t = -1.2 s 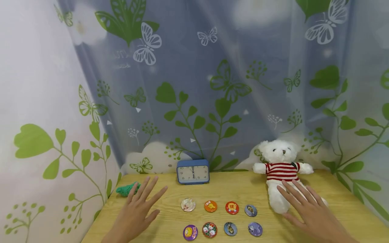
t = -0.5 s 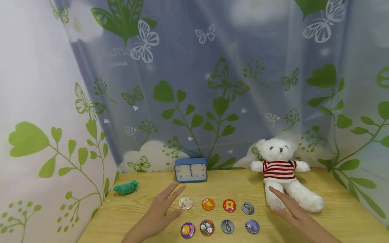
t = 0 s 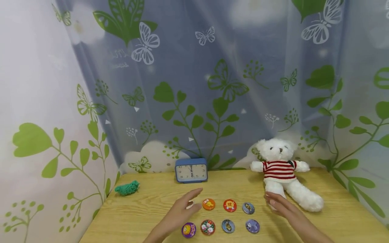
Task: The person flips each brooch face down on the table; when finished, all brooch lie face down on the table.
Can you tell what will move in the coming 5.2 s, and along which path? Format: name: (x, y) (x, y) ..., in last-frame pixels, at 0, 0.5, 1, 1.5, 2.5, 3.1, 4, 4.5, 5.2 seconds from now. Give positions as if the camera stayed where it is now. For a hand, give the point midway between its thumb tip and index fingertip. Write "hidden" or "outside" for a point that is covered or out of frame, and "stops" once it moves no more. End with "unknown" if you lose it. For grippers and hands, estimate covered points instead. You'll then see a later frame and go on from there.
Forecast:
left hand: (202, 191) (220, 191) (234, 197) (240, 200) (244, 201) (245, 203) (247, 199) (247, 197) (244, 195)
right hand: (265, 192) (259, 195) (257, 192) (254, 192) (251, 196) (249, 197) (246, 201) (247, 198) (248, 197)

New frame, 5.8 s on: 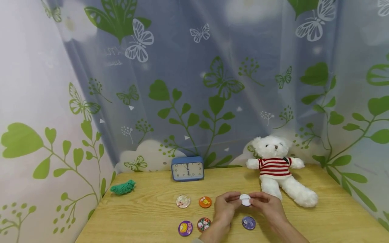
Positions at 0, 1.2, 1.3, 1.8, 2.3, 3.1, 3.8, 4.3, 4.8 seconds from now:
left hand: (239, 194) (239, 196) (239, 197) (240, 198) (241, 199) (242, 198) (241, 199) (241, 203) (243, 210)
right hand: (247, 194) (246, 197) (247, 198) (247, 197) (248, 196) (250, 194) (252, 195) (253, 200) (255, 205)

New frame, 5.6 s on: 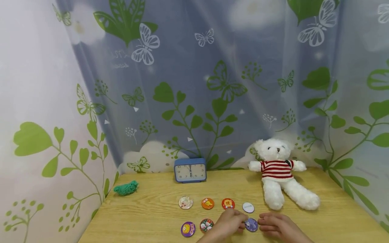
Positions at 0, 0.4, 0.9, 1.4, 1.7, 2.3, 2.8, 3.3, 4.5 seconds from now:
left hand: (246, 213) (246, 213) (248, 218) (253, 222) (252, 221) (251, 215) (252, 214) (250, 212) (250, 216)

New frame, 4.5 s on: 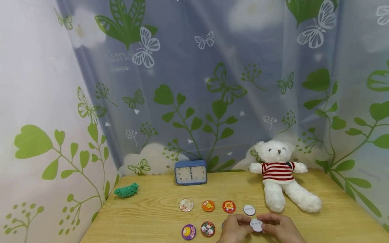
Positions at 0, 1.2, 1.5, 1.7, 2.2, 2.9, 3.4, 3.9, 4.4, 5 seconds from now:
left hand: (251, 219) (249, 217) (250, 218) (250, 218) (247, 215) (227, 211) (221, 214) (223, 219) (227, 220) (228, 222)
right hand: (256, 215) (258, 215) (258, 215) (258, 214) (258, 208) (244, 212) (236, 214) (234, 216) (234, 219) (234, 220)

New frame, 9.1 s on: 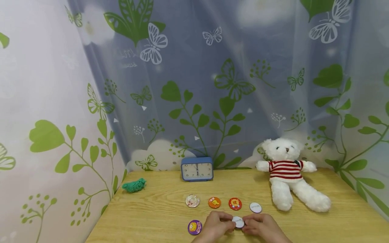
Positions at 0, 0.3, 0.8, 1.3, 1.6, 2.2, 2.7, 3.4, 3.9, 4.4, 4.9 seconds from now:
left hand: (233, 215) (233, 215) (233, 216) (233, 216) (233, 216) (231, 208) (228, 200) (230, 198) (231, 198) stops
right hand: (242, 215) (242, 213) (243, 213) (243, 212) (243, 212) (245, 204) (242, 194) (241, 192) (238, 193) stops

